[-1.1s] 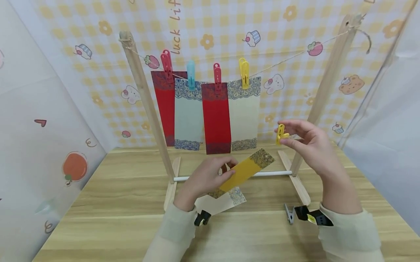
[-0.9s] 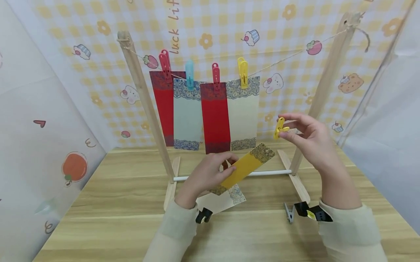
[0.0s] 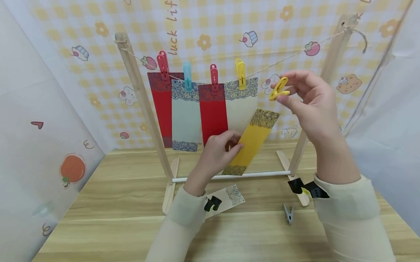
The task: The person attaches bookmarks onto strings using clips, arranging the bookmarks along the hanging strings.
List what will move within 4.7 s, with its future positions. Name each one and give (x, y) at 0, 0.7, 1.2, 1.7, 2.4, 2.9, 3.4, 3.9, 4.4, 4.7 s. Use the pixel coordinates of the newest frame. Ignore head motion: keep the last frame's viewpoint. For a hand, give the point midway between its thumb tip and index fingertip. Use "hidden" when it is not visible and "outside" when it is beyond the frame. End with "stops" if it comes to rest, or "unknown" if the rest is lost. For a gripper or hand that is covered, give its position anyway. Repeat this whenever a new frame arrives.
yellow bookmark with lace ends: (251, 142) (256, 125) (262, 118) (260, 117) (261, 116) (263, 116) (264, 112) stops
yellow clip: (279, 89) (275, 64) (279, 53) (273, 61) (273, 69) (271, 73) (266, 68) stops
left hand: (243, 144) (246, 127) (251, 120) (250, 119) (251, 119) (251, 121) (238, 141) (230, 161) (216, 174) (211, 184)
right hand: (278, 86) (273, 57) (277, 42) (271, 50) (269, 62) (264, 63) (279, 60) (291, 103) (288, 147) (285, 168)

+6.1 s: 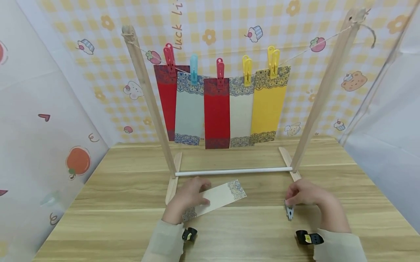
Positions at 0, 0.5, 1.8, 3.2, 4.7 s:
cream bookmark with lace ends: (214, 199) (214, 199) (212, 200) (218, 197) (247, 161)
gray clip: (289, 210) (289, 211) (280, 198) (274, 179) (294, 144)
left hand: (208, 197) (208, 201) (207, 199) (212, 193) (240, 166)
right hand: (287, 204) (285, 207) (274, 198) (269, 178) (295, 141)

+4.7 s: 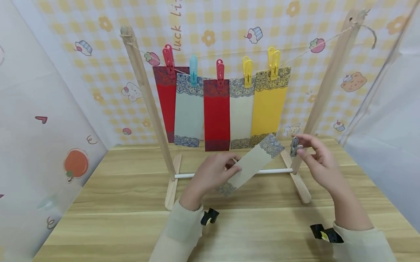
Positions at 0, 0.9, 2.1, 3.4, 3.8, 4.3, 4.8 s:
cream bookmark with lace ends: (249, 164) (274, 141) (294, 115) (298, 104) (302, 104) (307, 101) (303, 99)
gray clip: (295, 146) (321, 94) (330, 37) (321, 41) (324, 45) (325, 45) (321, 44)
left hand: (240, 168) (262, 148) (279, 124) (287, 115) (292, 114) (297, 112) (283, 122)
right hand: (296, 143) (322, 88) (333, 28) (324, 28) (326, 34) (326, 35) (327, 37)

